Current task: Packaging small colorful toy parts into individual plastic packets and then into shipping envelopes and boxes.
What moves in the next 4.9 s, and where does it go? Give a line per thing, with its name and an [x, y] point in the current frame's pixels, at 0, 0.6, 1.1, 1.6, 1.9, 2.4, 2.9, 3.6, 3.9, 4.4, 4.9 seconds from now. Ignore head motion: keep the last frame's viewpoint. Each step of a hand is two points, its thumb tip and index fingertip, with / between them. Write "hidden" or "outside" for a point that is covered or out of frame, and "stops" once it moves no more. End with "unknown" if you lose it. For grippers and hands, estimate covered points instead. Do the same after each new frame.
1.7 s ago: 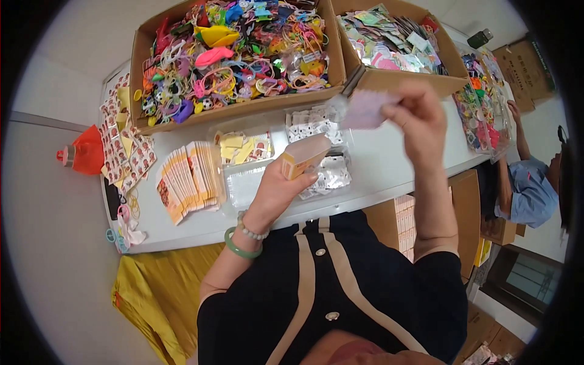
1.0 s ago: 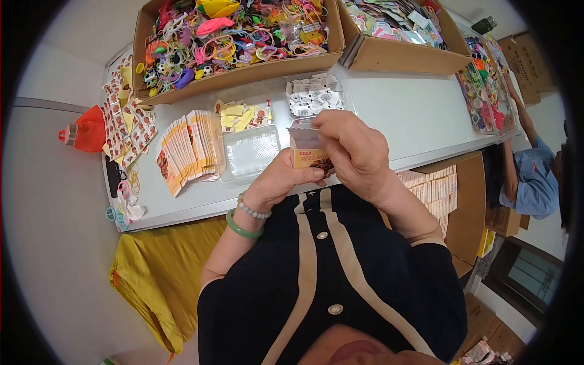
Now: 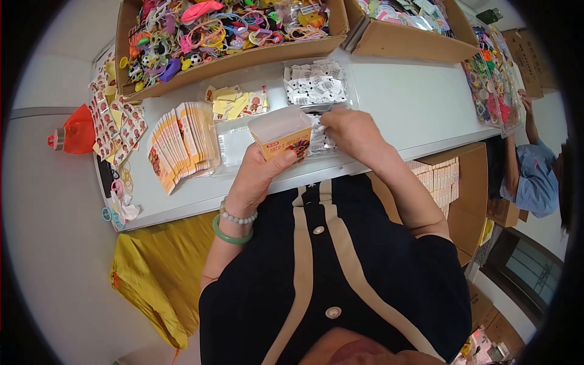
orange cartoon-printed small box: [284, 139] [294, 136] [305, 136] [273, 128] [264, 122] [272, 116] [246, 110] [268, 103] [271, 104] [263, 105] [279, 119]
small white printed sachet: [319, 117] [328, 109] [338, 118] [312, 110] hidden hidden hidden [304, 185] stops
left hand: [293, 151]/[296, 132] [305, 153]/[305, 135] [316, 155]/[312, 129] [271, 128]/[294, 115] [249, 112]/[278, 106] [236, 104]/[277, 97] [220, 124]/[217, 93] [237, 106]/[252, 96] [243, 106]/[259, 97] [240, 108]/[250, 98] [242, 121]/[264, 96]
right hand: [333, 129]/[328, 124] [339, 121]/[336, 118] [344, 123]/[344, 116] [331, 126]/[325, 109] [301, 146]/[287, 130] [307, 140]/[301, 120] [302, 107]/[282, 100] [318, 117]/[309, 90] [321, 120]/[317, 98] [315, 117]/[307, 95] [312, 138]/[304, 129]

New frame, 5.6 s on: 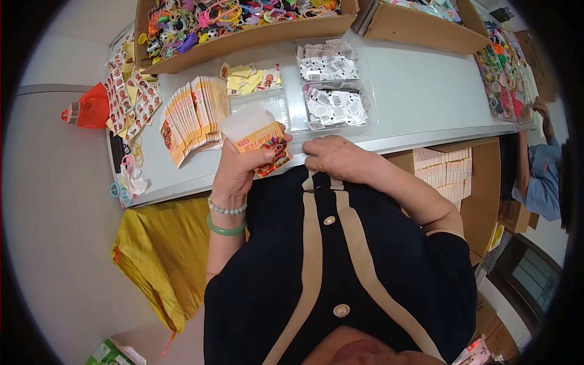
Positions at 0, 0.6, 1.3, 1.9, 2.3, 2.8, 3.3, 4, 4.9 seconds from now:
orange cartoon-printed small box: [260, 146] [297, 153] [276, 173] [245, 100] [234, 124] [208, 126] [217, 118] [231, 108] [250, 84]
small cartoon sticker: hidden hidden hidden hidden hidden hidden [262, 65] [261, 59] [275, 41]
left hand: [271, 151]/[266, 115] [315, 173]/[309, 138] [284, 188]/[280, 156] [261, 112]/[246, 87] [245, 129]/[232, 106] [224, 132]/[212, 115] unknown
right hand: [323, 170]/[316, 168] [319, 153]/[313, 145] [264, 76]/[251, 69] [355, 13]/[342, 5] [259, 86]/[252, 84] [264, 74]/[260, 71] [271, 65]/[266, 63] [268, 56]/[268, 54] [279, 41]/[285, 41]

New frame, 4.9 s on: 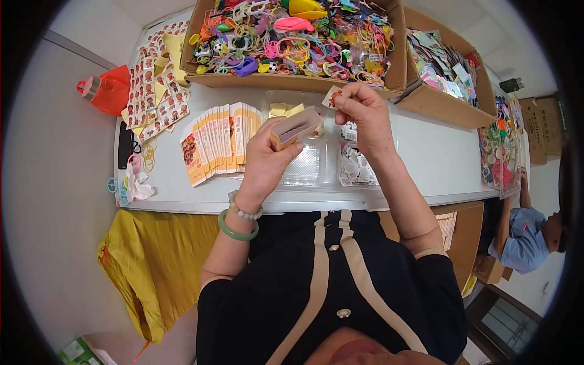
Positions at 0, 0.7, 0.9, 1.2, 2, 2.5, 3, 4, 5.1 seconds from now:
orange cartoon-printed small box: [296, 129] [294, 135] [299, 140] [291, 140] [300, 141] [306, 149] [321, 162] [329, 175] [334, 218]
pink plastic loop toy: hidden hidden hidden hidden hidden hidden [322, 154] [329, 175] [334, 215]
left hand: [302, 147]/[299, 126] [300, 153]/[296, 127] [303, 158]/[301, 133] [298, 158]/[297, 135] [305, 161]/[303, 135] [313, 162]/[311, 139] [329, 177]/[333, 154] [332, 196]/[333, 174] [328, 208]/[334, 204]
right hand: [337, 100]/[341, 101] [321, 77]/[318, 71] [308, 55]/[303, 49] [344, 40]/[340, 44] [283, 65]/[290, 65] [313, 136]/[312, 128] [330, 142]/[324, 127] [361, 181]/[347, 165] [344, 210]/[332, 201]

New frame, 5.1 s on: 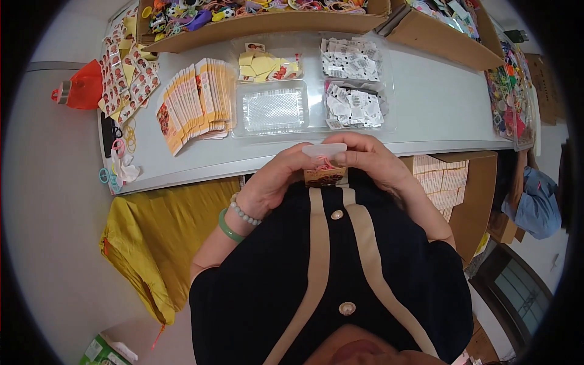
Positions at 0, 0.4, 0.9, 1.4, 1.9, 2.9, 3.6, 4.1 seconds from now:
orange cartoon-printed small box: [325, 168] [325, 168] [328, 169] [328, 169] [327, 172] [318, 147] [453, 95] hidden
left hand: [316, 157]/[325, 152] [316, 144]/[333, 149] [320, 149]/[324, 147] [316, 151]/[323, 143] [314, 163]/[324, 145] [307, 132]/[309, 121] [206, 111]/[195, 102] [177, 120]/[156, 121]
right hand: [335, 157]/[321, 149] [342, 161]/[331, 145] [334, 151]/[333, 147] [341, 154]/[331, 147] [342, 162]/[333, 147] [347, 142]/[342, 113] [456, 97]/[460, 92] [436, 82]/[437, 70]

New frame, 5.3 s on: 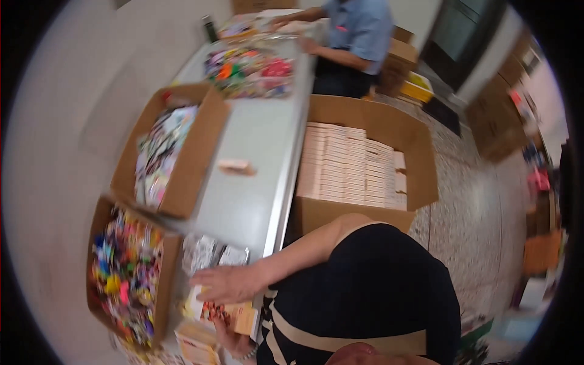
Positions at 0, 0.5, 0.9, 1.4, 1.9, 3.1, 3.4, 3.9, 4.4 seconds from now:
orange cartoon-printed small box: [228, 315] [227, 291] [228, 286] [234, 298] [238, 307] [246, 314] [248, 316] [252, 314] [233, 316]
left hand: [211, 318]/[218, 301] [222, 297]/[221, 277] [226, 293]/[220, 283] [237, 302]/[231, 295] [238, 314]/[220, 307] [247, 311]/[235, 303] [247, 312]/[234, 304] [247, 313]/[237, 304] [217, 316]/[213, 308]
right hand: [219, 303]/[201, 299] [237, 292]/[220, 285] [237, 292]/[221, 285] [245, 292]/[234, 288] [246, 293]/[230, 287] [241, 302]/[236, 301] [247, 301]/[236, 304] [254, 297]/[244, 301] [235, 292]/[214, 298]

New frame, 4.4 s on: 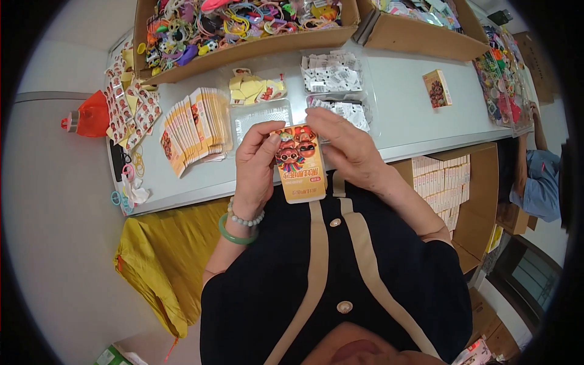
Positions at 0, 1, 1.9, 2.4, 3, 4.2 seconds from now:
orange cartoon-printed small box: [299, 161] [294, 86] [335, 118] [312, 103] [316, 106] [287, 112]
pale green flat packet: hidden hidden [404, 11] [415, 9] [320, 94] hidden
left hand: [275, 135]/[282, 125] [293, 102]/[288, 76] [330, 128]/[325, 111] [307, 116]/[304, 101] [311, 126]/[307, 107] [283, 123]/[281, 110]
right hand: [327, 145]/[310, 124] [368, 2]/outside [411, 5]/[411, 5] [427, 8]/[426, 7] [355, 100]/[338, 85] [349, 77]/[345, 72]

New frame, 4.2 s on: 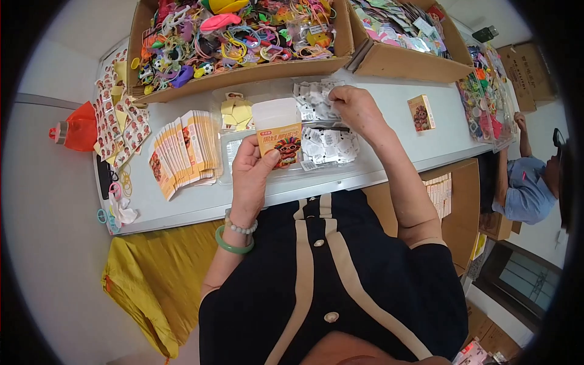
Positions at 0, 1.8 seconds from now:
orange cartoon-printed small box: [279, 140] [212, 145]
left hand: [275, 151]/[273, 137] [226, 161]/[217, 147]
right hand: [337, 104]/[334, 99] [289, 109]/[284, 100]

